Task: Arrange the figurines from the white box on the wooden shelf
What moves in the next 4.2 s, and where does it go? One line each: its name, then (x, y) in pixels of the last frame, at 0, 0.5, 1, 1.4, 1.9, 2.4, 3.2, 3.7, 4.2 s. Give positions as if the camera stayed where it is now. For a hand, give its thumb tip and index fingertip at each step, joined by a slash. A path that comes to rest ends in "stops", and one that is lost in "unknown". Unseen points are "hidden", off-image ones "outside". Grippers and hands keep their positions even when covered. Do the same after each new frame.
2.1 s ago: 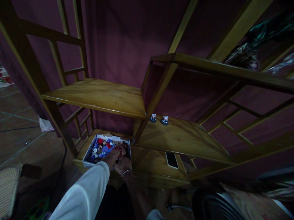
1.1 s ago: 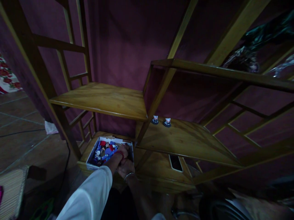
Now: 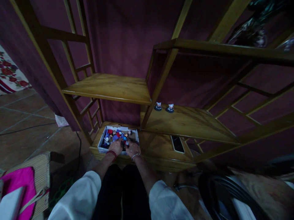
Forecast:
left hand: (120, 144)/(122, 142) (121, 143)/(123, 139) (121, 144)/(122, 136) (122, 146)/(122, 138) (123, 146)/(123, 139) (122, 146)/(123, 138) (127, 150)/(125, 140) (127, 154)/(126, 140) (121, 153)/(120, 147)

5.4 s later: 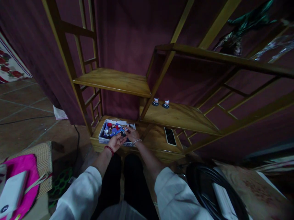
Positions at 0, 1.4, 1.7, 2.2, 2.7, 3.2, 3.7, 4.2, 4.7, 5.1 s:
left hand: (122, 134)/(121, 134) (121, 132)/(122, 135) (122, 132)/(123, 135) (121, 132)/(124, 134) (119, 134)/(122, 137) (118, 137)/(121, 139) stops

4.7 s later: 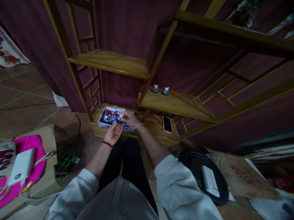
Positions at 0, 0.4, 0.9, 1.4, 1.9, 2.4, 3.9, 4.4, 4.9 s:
left hand: (116, 121)/(119, 121) (116, 122)/(118, 121) (116, 121)/(119, 121) (117, 122)/(119, 121) (120, 125)/(118, 124) stops

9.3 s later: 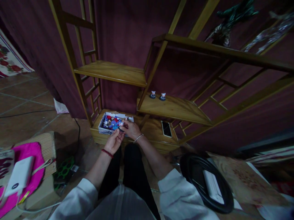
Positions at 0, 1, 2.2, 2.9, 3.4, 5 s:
small white cat figurine: (121, 124) (124, 125) (133, 125) (150, 126) (162, 123) (186, 106)
round black figurine base: (121, 130) (124, 130) (133, 130) (148, 130) (161, 126) (184, 110)
left hand: (120, 130)/(120, 130) (124, 130)/(123, 130) (132, 129)/(132, 128) (147, 130)/(148, 128) (159, 128)/(160, 126) unknown
right hand: (121, 128)/(121, 124) (126, 128)/(124, 125) (135, 128)/(133, 125) (150, 131)/(148, 129) (160, 130)/(159, 126) (182, 112)/(182, 108)

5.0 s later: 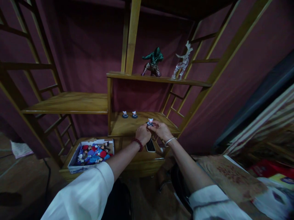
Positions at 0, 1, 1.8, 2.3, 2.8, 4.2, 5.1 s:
small white cat figurine: (150, 122) (148, 115) (147, 114) (146, 114) (146, 113) hidden (146, 113)
round black figurine base: (150, 125) (148, 118) (146, 117) (146, 117) (146, 116) hidden hidden
right hand: (149, 127)/(148, 123) (148, 119)/(148, 117) (146, 118)/(146, 116) stops

